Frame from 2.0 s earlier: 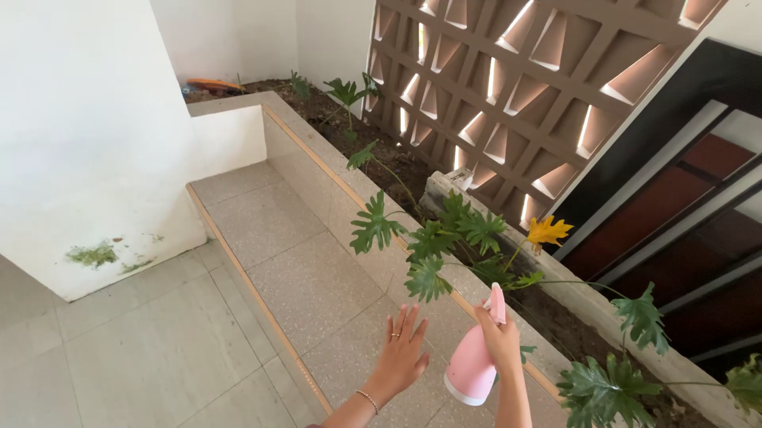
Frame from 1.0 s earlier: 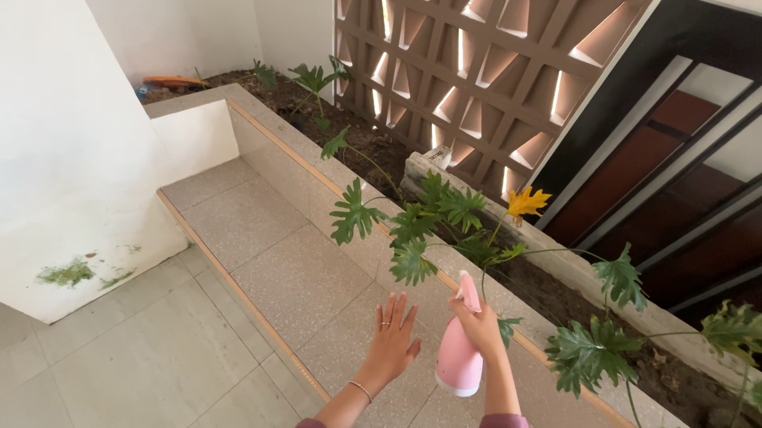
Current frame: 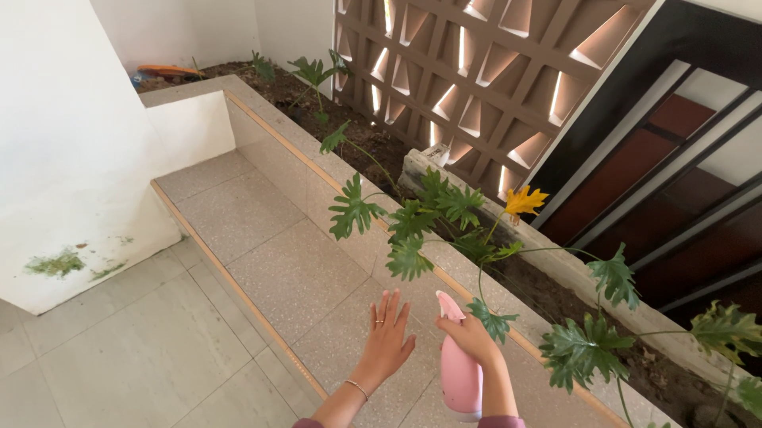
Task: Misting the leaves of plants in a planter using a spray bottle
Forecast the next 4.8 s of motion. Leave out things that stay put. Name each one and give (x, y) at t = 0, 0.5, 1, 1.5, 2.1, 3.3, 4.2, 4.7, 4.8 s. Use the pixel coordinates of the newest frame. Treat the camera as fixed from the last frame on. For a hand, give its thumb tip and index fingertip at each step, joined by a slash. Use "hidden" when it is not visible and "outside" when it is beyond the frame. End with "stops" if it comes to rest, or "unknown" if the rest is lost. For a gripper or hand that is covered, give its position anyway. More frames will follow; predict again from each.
pink spray bottle: (460, 363) (437, 347) (422, 338) (477, 345) (548, 406) outside outside outside outside
left hand: (414, 334)/(409, 304) (402, 333)/(392, 302) (385, 332)/(373, 301) (412, 344)/(407, 309) (457, 369)/(465, 332) (484, 398)/(496, 363) outside/(592, 413) outside outside
right hand: (436, 322)/(449, 339) (415, 309)/(413, 307) (406, 300)/(407, 308) (487, 306)/(483, 300) (586, 376)/(586, 369) outside outside outside outside

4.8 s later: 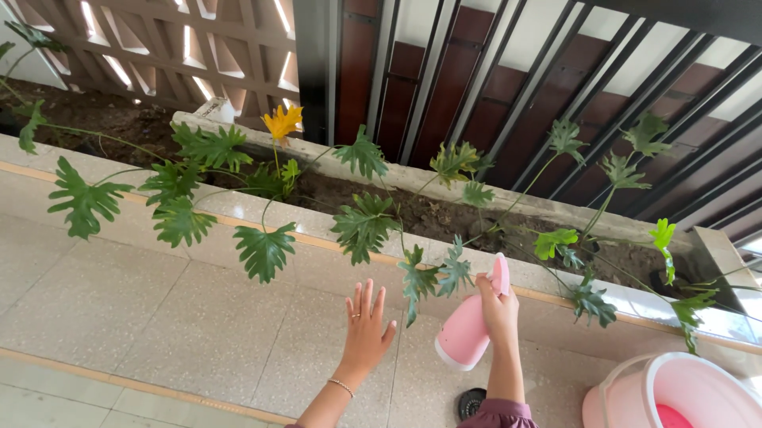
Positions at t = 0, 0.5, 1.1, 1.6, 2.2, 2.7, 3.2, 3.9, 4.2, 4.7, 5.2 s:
pink spray bottle: (470, 322) (479, 319) (554, 300) (557, 317) (544, 348) (500, 368) (482, 371) (478, 363) (487, 362) (510, 375) (571, 397)
left hand: (393, 320)/(384, 289) (396, 322)/(387, 290) (417, 326)/(410, 293) (433, 327)/(429, 293) (438, 331)/(434, 297) (419, 328)/(412, 296) (409, 326)/(400, 293) (409, 325)/(400, 292) (411, 325)/(402, 293) (431, 331)/(426, 298) (462, 340)/(462, 306)
right hand: (481, 279)/(479, 284) (497, 277)/(489, 281) (582, 253)/(584, 250) (580, 267)/(590, 265) (567, 303)/(554, 312) (485, 321)/(482, 334) (457, 332)/(454, 339) (452, 323)/(450, 322) (470, 320)/(468, 316) (511, 326)/(512, 325) (603, 356)/(629, 345)

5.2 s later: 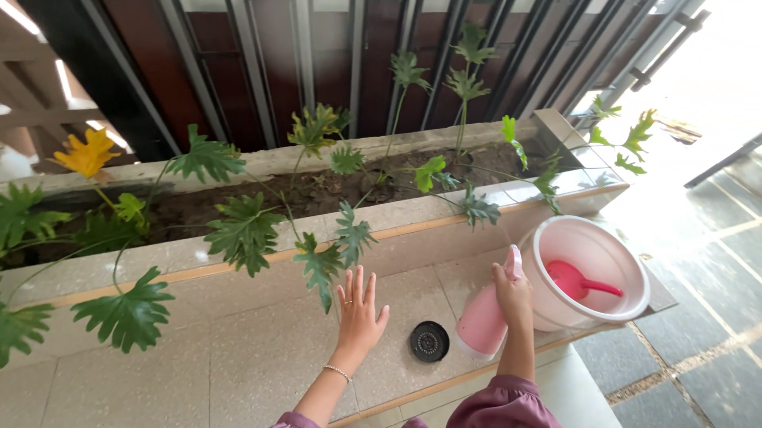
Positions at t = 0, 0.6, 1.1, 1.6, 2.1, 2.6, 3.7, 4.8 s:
pink spray bottle: (487, 311) (508, 286) (501, 272) (536, 299) (533, 299) (456, 281) (279, 352) (84, 421)
left hand: (386, 306)/(374, 275) (397, 305)/(387, 273) (397, 305)/(388, 272) (403, 306)/(396, 273) (396, 304)/(387, 271) (365, 299)/(345, 267) (226, 389)/(180, 382) outside
right hand: (498, 267)/(514, 247) (526, 239)/(544, 217) (514, 227)/(510, 230) (566, 257)/(583, 244) (560, 258)/(571, 246) (459, 240)/(460, 233) (238, 326)/(259, 323) (18, 402)/(47, 386)

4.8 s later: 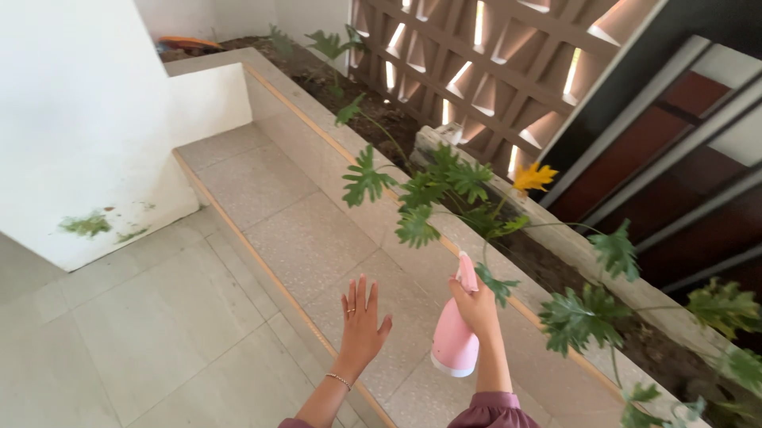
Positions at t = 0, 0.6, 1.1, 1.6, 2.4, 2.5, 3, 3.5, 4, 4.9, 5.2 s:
pink spray bottle: (456, 326) (417, 320) (381, 282) (372, 246) (390, 223) (396, 226) (422, 236) (453, 240) (451, 256) (463, 264) (479, 261)
left hand: (389, 316)/(376, 284) (349, 303)/(337, 273) (330, 279)/(315, 252) (341, 249)/(329, 226) (383, 266)/(376, 236) (388, 269)/(382, 239) (409, 276)/(407, 248) (407, 249)/(401, 219) (407, 250)/(403, 223) (406, 251)/(405, 226) (411, 257)/(412, 230)
right hand: (454, 284)/(454, 286) (411, 278)/(419, 282) (369, 247)/(380, 256) (353, 213)/(358, 219) (394, 181)/(410, 183) (399, 184)/(414, 188) (426, 197)/(438, 207) (473, 198)/(487, 209) (456, 209)/(478, 225) (482, 220)/(494, 241) (509, 224)/(520, 241)

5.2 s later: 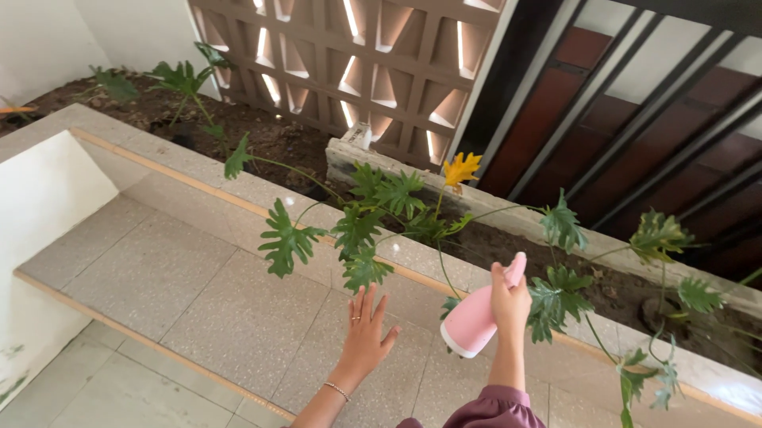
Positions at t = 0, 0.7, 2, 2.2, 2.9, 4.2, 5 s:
pink spray bottle: (477, 314) (548, 353) (560, 404) (572, 399) (569, 412) (422, 325) (347, 303)
left hand: (399, 327)/(388, 295) (446, 335)/(440, 299) (471, 352)/(469, 316) (471, 352)/(469, 316) (472, 355)/(470, 318) (353, 330)/(336, 300) (298, 355)/(270, 334)
right hand: (497, 266)/(508, 273) (586, 313)/(584, 314) (581, 353)/(570, 371) (608, 354)/(618, 365) (571, 359)/(579, 358) (404, 277)/(409, 259) (334, 259)/(339, 252)

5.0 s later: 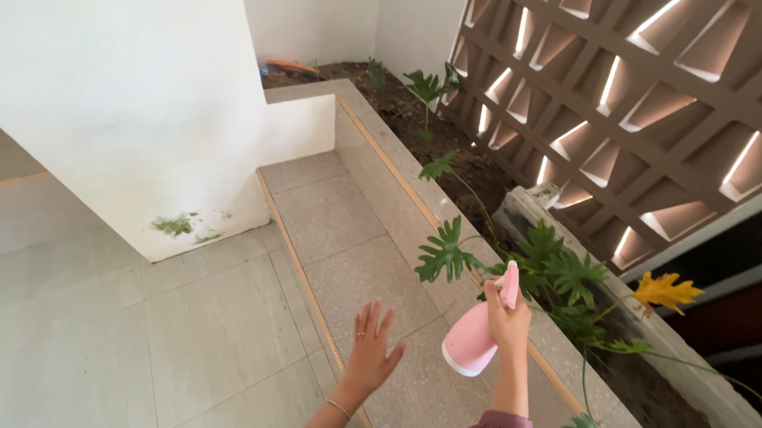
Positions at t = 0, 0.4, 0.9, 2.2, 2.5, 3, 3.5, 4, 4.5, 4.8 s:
pink spray bottle: (476, 329) (494, 340) (499, 349) (460, 316) (456, 315) (479, 346) (523, 401) (550, 424) outside outside
left hand: (405, 342)/(393, 310) (434, 353)/(430, 320) (440, 359)/(435, 325) (419, 322)/(420, 291) (422, 319)/(417, 280) (445, 314)/(441, 275) (493, 348)/(499, 309) (515, 372)/(524, 335) (533, 393)/(547, 366) (537, 402)/(553, 376)
right hand: (489, 285)/(492, 282) (506, 297)/(505, 292) (509, 302)/(509, 299) (472, 278)/(474, 278) (466, 275)/(483, 263) (498, 307)/(495, 315) (559, 371)/(558, 372) (592, 396)/(592, 393) (624, 425)/(623, 421) outside

